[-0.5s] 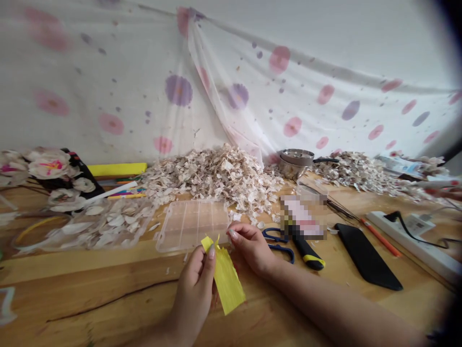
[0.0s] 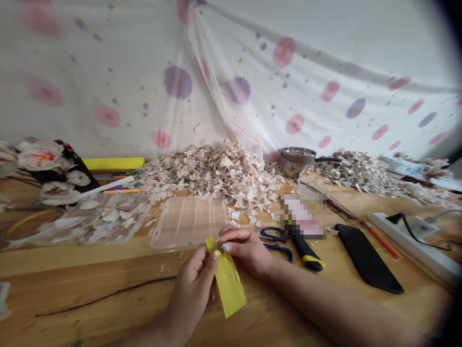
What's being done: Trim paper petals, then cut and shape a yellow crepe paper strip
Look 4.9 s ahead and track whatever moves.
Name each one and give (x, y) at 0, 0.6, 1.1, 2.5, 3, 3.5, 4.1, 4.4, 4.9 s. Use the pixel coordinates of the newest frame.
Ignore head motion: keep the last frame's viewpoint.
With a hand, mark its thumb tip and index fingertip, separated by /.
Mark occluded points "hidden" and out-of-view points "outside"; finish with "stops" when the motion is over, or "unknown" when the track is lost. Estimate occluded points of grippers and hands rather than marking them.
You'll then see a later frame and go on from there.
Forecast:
yellow crepe paper strip: (227, 280) (232, 278) (233, 278) (232, 280) (236, 275) (238, 273) (240, 274) (241, 276) (233, 277)
left hand: (222, 249)/(223, 255) (224, 255)/(221, 272) (224, 254)/(225, 265) (224, 252)/(227, 258) (228, 256)/(228, 271) (229, 257)/(224, 284) (229, 261)/(223, 293) (230, 260)/(223, 294) (224, 254)/(225, 270)
right hand: (223, 248)/(220, 243) (229, 235)/(225, 231) (226, 243)/(224, 242) (227, 241)/(221, 246) (227, 240)/(221, 247) (227, 241)/(223, 247) (227, 243)/(229, 249) (226, 244)/(230, 250) (227, 241)/(221, 246)

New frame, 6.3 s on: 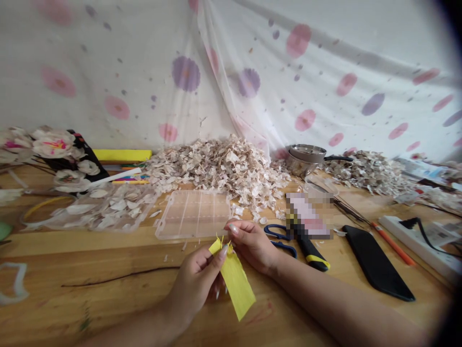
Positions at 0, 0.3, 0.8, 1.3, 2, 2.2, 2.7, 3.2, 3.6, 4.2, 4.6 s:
yellow crepe paper strip: (235, 279) (234, 276) (234, 278) (233, 278) (229, 280) (227, 281) (226, 282) (226, 279) (226, 279) (222, 277) (221, 275)
left hand: (230, 249)/(226, 268) (225, 247)/(224, 264) (227, 246)/(223, 263) (226, 246)/(228, 253) (229, 248)/(230, 249) (227, 247)/(229, 250) (227, 247)/(231, 252) (232, 253)/(237, 256) (230, 248)/(234, 251) (225, 245)/(226, 243) (223, 243)/(222, 244)
right hand: (232, 230)/(227, 232) (230, 237)/(225, 238) (229, 236)/(231, 242) (229, 240)/(230, 240) (224, 251)/(225, 251) (224, 250)/(224, 252) (225, 247)/(236, 260) (228, 234)/(242, 268) (233, 234)/(239, 266) (228, 243)/(228, 238) (227, 248)/(229, 235)

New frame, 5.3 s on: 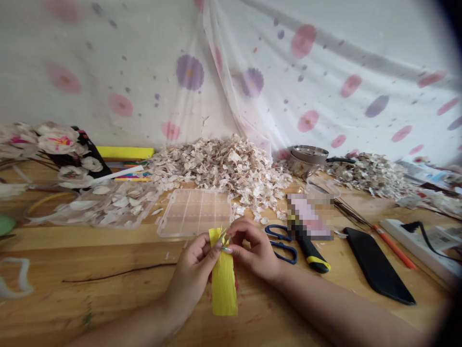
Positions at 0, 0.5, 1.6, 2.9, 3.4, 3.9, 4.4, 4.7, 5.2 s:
right hand: (227, 250)/(226, 237) (229, 246)/(228, 241) (227, 233)/(224, 239) (226, 241)/(226, 249) (225, 241)/(228, 252) (227, 237)/(233, 259) (229, 237)/(239, 268) (231, 236)/(236, 266) (226, 253)/(225, 244)

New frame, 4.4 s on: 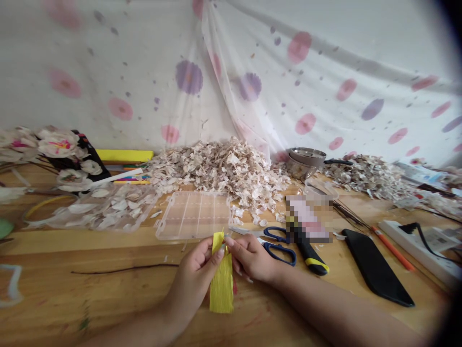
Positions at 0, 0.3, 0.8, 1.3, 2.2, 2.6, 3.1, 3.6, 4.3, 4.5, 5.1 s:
left hand: (229, 247)/(231, 250) (227, 245)/(230, 249) (223, 245)/(224, 249) (225, 246)/(225, 248) (227, 246)/(228, 252) (225, 246)/(224, 257) (224, 245)/(220, 261) (223, 244)/(219, 259) (224, 244)/(227, 253) stops
right hand: (227, 239)/(237, 270) (229, 238)/(234, 268) (224, 255)/(223, 247) (227, 249)/(225, 250) (227, 237)/(231, 254) (238, 215)/(239, 226) (258, 175)/(257, 175) (257, 170)/(261, 172) (254, 144)/(253, 146) (262, 144)/(262, 146) (264, 161)/(265, 162)

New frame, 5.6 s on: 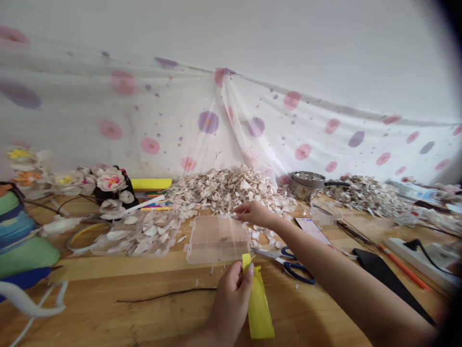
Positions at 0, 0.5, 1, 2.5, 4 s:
small brownish scrap: (235, 214) (226, 254) stops
left hand: (253, 266)/(251, 281) (250, 264)/(249, 278) (250, 262)/(250, 274) (250, 260)/(248, 266) (253, 262)/(253, 259)
right hand: (237, 214)/(238, 210) (244, 234)/(243, 238) (250, 263)/(252, 267) (254, 255)/(253, 255) (249, 260)/(247, 258)

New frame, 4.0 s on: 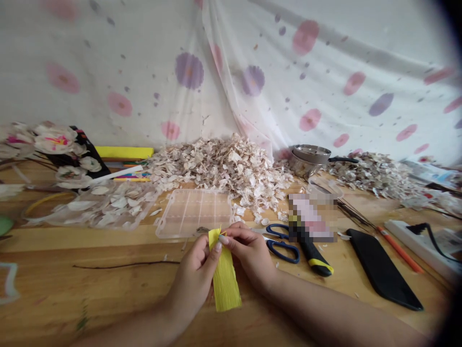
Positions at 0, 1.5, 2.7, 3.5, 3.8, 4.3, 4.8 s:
yellow crepe paper strip: (224, 272) (226, 273) (227, 275) (229, 276) (228, 275) (223, 278) (231, 281)
thin brown wire stem: (132, 264) (137, 258) (138, 255) (139, 255) stops
left hand: (225, 241)/(228, 237) (226, 242)/(229, 249) (227, 244)/(227, 256) (228, 245)/(233, 250) (227, 245)/(233, 245) (226, 244)/(231, 250) (231, 251)/(232, 257)
right hand: (221, 238)/(220, 236) (228, 232)/(226, 240) (227, 236)/(228, 245) (229, 233)/(235, 243) (226, 238)/(233, 246) (222, 240)/(220, 243) (223, 243)/(231, 249)

